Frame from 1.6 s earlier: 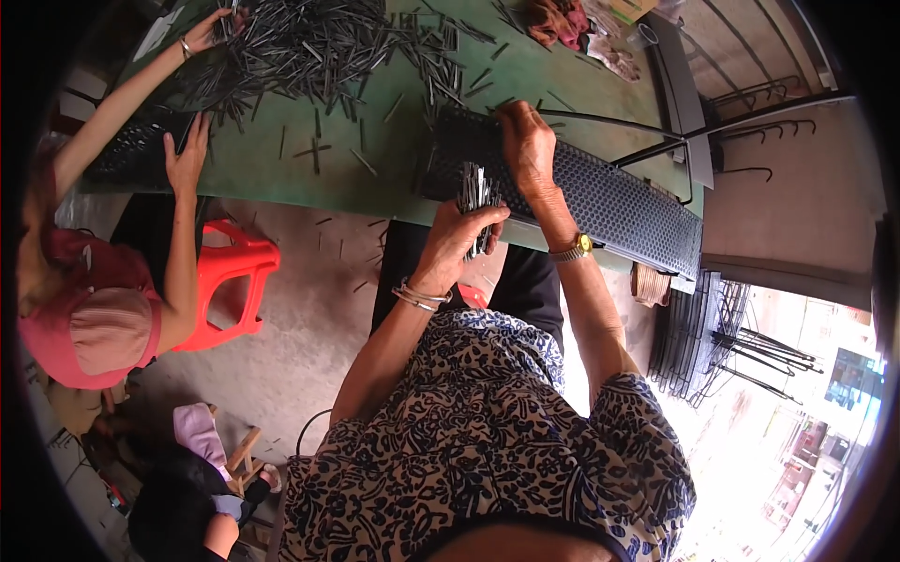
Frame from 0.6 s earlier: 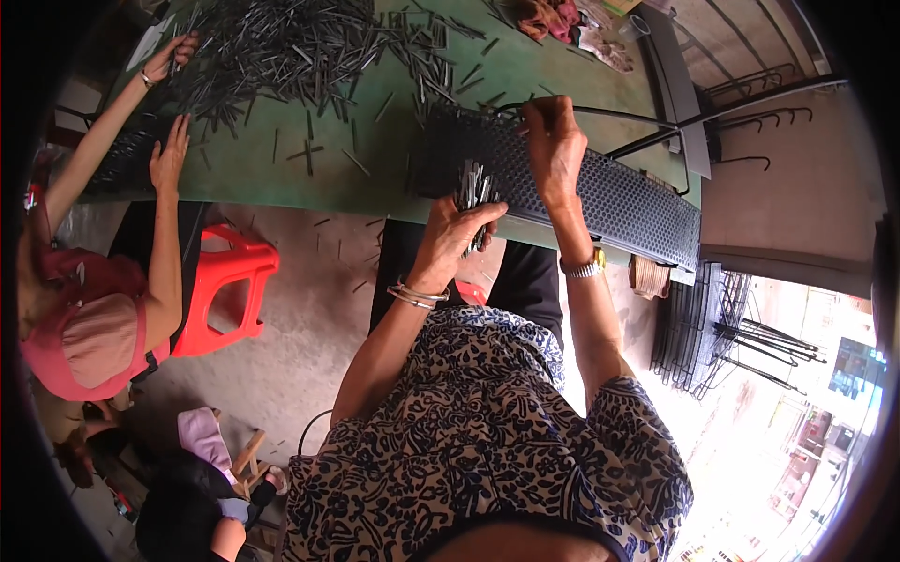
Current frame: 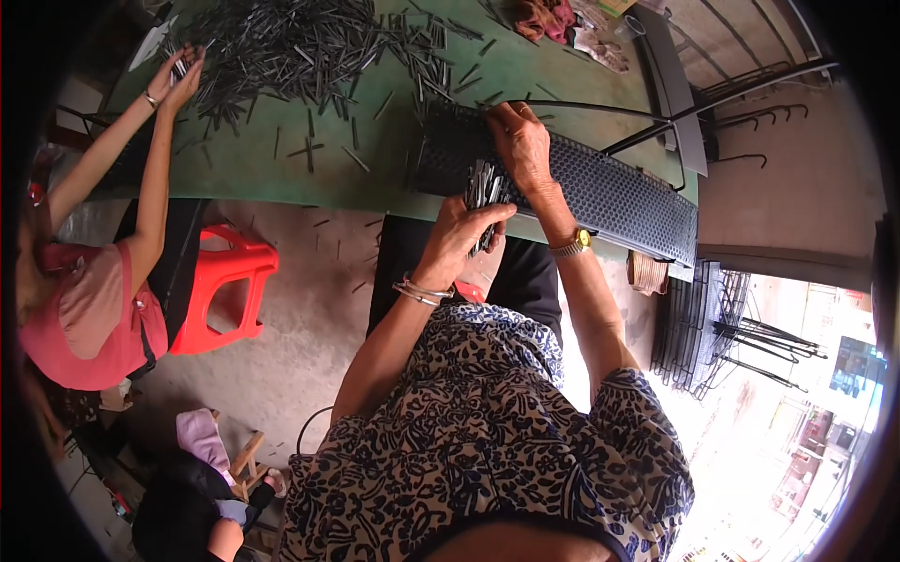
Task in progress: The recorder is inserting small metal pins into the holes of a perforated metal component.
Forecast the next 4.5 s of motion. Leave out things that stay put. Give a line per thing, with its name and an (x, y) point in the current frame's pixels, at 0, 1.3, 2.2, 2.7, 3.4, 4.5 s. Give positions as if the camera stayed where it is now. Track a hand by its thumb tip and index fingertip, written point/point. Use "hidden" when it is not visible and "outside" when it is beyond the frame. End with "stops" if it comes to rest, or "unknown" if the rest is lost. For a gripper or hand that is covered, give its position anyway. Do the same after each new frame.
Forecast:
left hand: (512, 209)/(500, 222) (514, 210)/(502, 219) (520, 217)/(509, 229) (519, 220)/(507, 236) (520, 221)/(508, 231) (528, 209)/(523, 214)
right hand: (490, 113)/(498, 110) (507, 130)/(512, 126) (528, 110)/(533, 109) (526, 111)/(526, 109) (513, 147)/(513, 145) (521, 139)/(525, 131)

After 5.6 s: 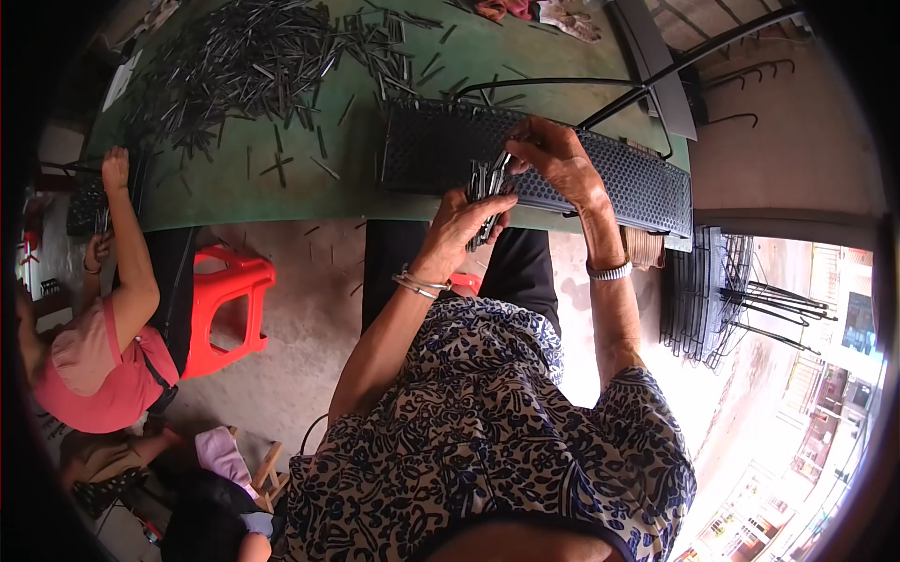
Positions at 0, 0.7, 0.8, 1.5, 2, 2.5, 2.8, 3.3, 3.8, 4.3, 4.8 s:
bundle of small metal pins: (484, 194) (459, 187) (465, 186) (457, 195) (467, 205) (475, 207) (475, 208) (476, 205) (475, 203) (478, 194) (481, 196)
left hand: (514, 200)/(512, 203) (483, 171)/(490, 176) (490, 175)/(493, 179) (482, 186)/(484, 187) (486, 187)/(490, 194) (493, 190)/(497, 196) (496, 195)/(502, 198) (498, 195)/(500, 204) (499, 192)/(502, 197) stops
right hand: (511, 144)/(510, 143) (511, 139)/(507, 138) (506, 147)/(503, 147) (509, 152)/(506, 156) (523, 100)/(523, 99) (516, 103)/(515, 100) (513, 102)/(511, 99) (504, 106)/(502, 99) (505, 110)/(509, 99) (507, 169)/(505, 167) (548, 112)/(543, 109)

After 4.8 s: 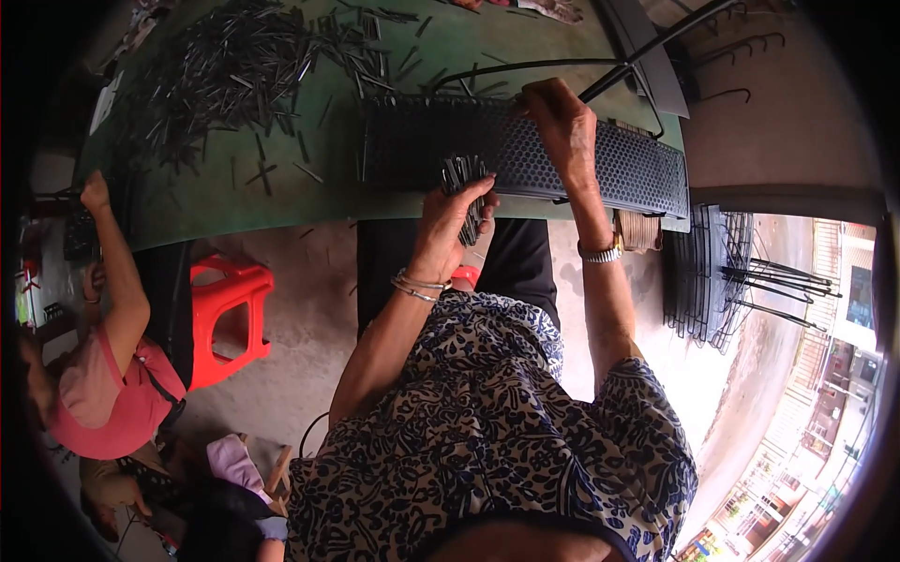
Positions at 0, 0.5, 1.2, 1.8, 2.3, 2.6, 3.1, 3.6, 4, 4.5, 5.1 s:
bundle of small metal pins: (465, 190) (463, 189) (466, 190) (470, 182) (473, 184) (473, 184) (477, 195) (476, 198) (477, 201) (474, 194) (491, 199)
left hand: (489, 180)/(491, 185) (486, 176)/(489, 178) (485, 176)/(488, 176) (497, 176)/(503, 176) (503, 179)/(507, 181) (497, 178)/(500, 183) (501, 188)/(503, 198) (502, 192)/(505, 202) (503, 194)/(507, 202) (500, 186)/(503, 191) (507, 177)/(512, 175)
right hand: (529, 98)/(524, 95) (516, 96)/(516, 92) (500, 103)/(504, 94) (503, 165)/(502, 171) (511, 158)/(508, 163) (539, 112)/(532, 116) (535, 92)/(538, 90) (521, 101)/(521, 96) (517, 106)/(516, 97) (521, 109)/(524, 110) (533, 98)/(540, 98)

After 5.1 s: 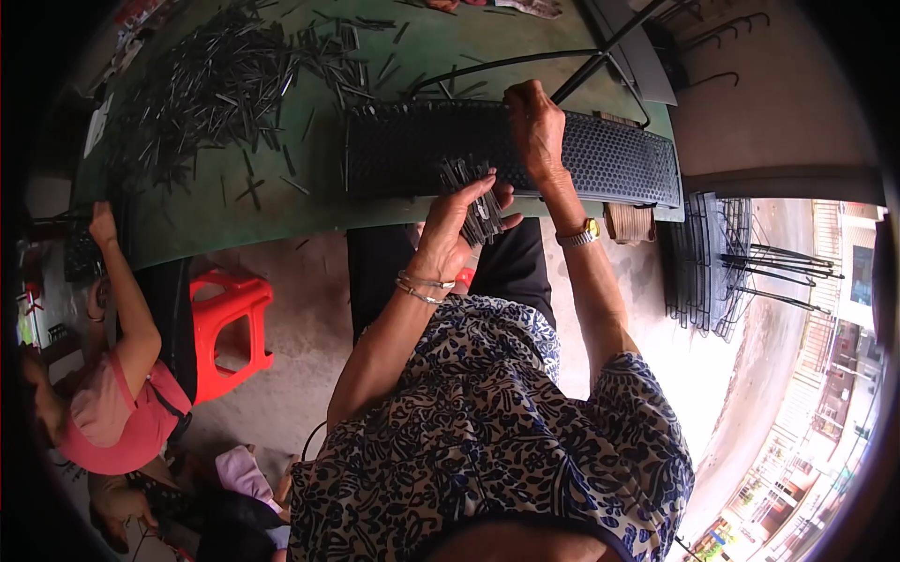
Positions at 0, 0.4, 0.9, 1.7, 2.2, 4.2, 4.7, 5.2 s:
left hand: (488, 177)/(494, 174) (492, 176)/(496, 175) (492, 176)/(497, 172) (495, 175)/(501, 173) (498, 177)/(502, 170) (503, 179)/(505, 177) (506, 179)/(510, 185) (507, 182)/(508, 188)
right hand: (511, 94)/(518, 94) (509, 115)/(515, 111) (498, 165)/(499, 168) (501, 162)/(495, 159) (503, 162)/(497, 161) (509, 166)/(508, 168) (549, 97)/(548, 93) (537, 103)/(533, 97)

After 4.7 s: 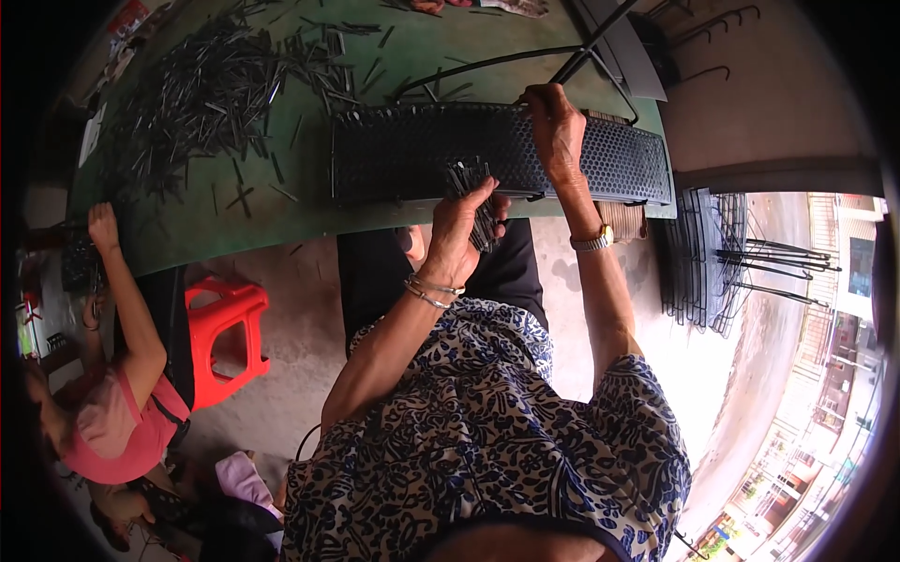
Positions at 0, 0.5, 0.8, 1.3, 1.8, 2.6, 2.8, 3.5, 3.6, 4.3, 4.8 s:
bundle of small metal pins: (474, 198) (471, 198) (471, 197) (471, 196) (470, 194) (484, 197) (486, 196) (501, 191) (499, 191) (504, 197) (509, 196)
left hand: (491, 181)/(496, 187) (492, 183)/(494, 190) (491, 183)/(495, 189) (494, 184)/(493, 191) (493, 183)/(492, 186) (509, 183)/(510, 195) (511, 185)/(510, 193) (527, 185)/(528, 191) (525, 185)/(529, 190) (529, 191)/(534, 195) (530, 192)/(539, 193)
right hand: (533, 97)/(532, 93) (521, 103)/(518, 97) (517, 108)/(510, 100) (518, 97)/(521, 98) (503, 159)/(503, 159) (536, 106)/(535, 102) (524, 117)/(530, 111) (558, 104)/(557, 102) (556, 105)/(554, 102) (537, 109)/(535, 102) (528, 160)/(522, 160)

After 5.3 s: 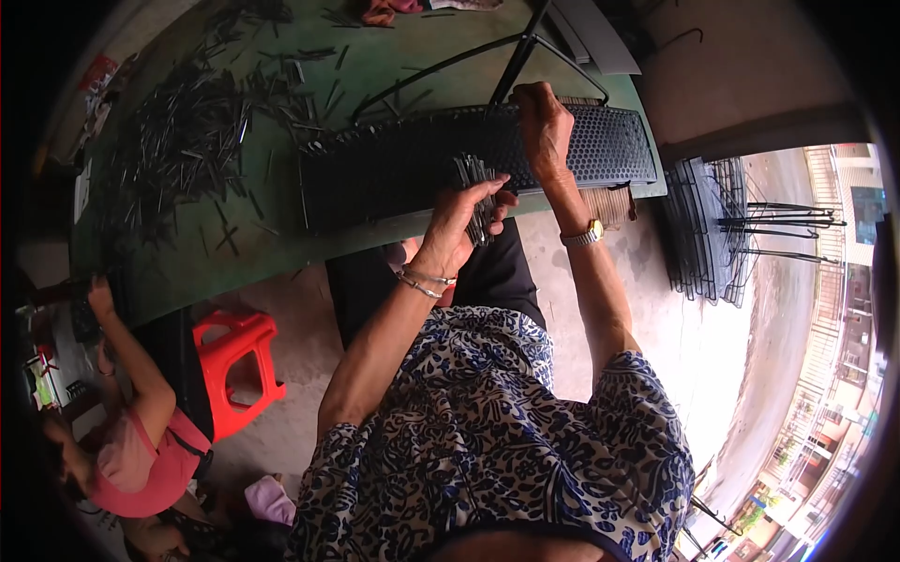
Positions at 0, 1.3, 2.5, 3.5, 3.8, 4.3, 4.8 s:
left hand: (497, 181)/(506, 184) (493, 175)/(501, 176) (493, 169)/(492, 177) (499, 168)/(507, 165) (500, 171)/(508, 167) (503, 171)/(509, 172) (504, 162)/(505, 173)
right hand: (525, 93)/(524, 91) (504, 155)/(505, 159) (520, 113)/(520, 112) (520, 100)/(520, 97) (518, 111)/(519, 106) (532, 131)/(531, 131) (548, 97)/(553, 95)

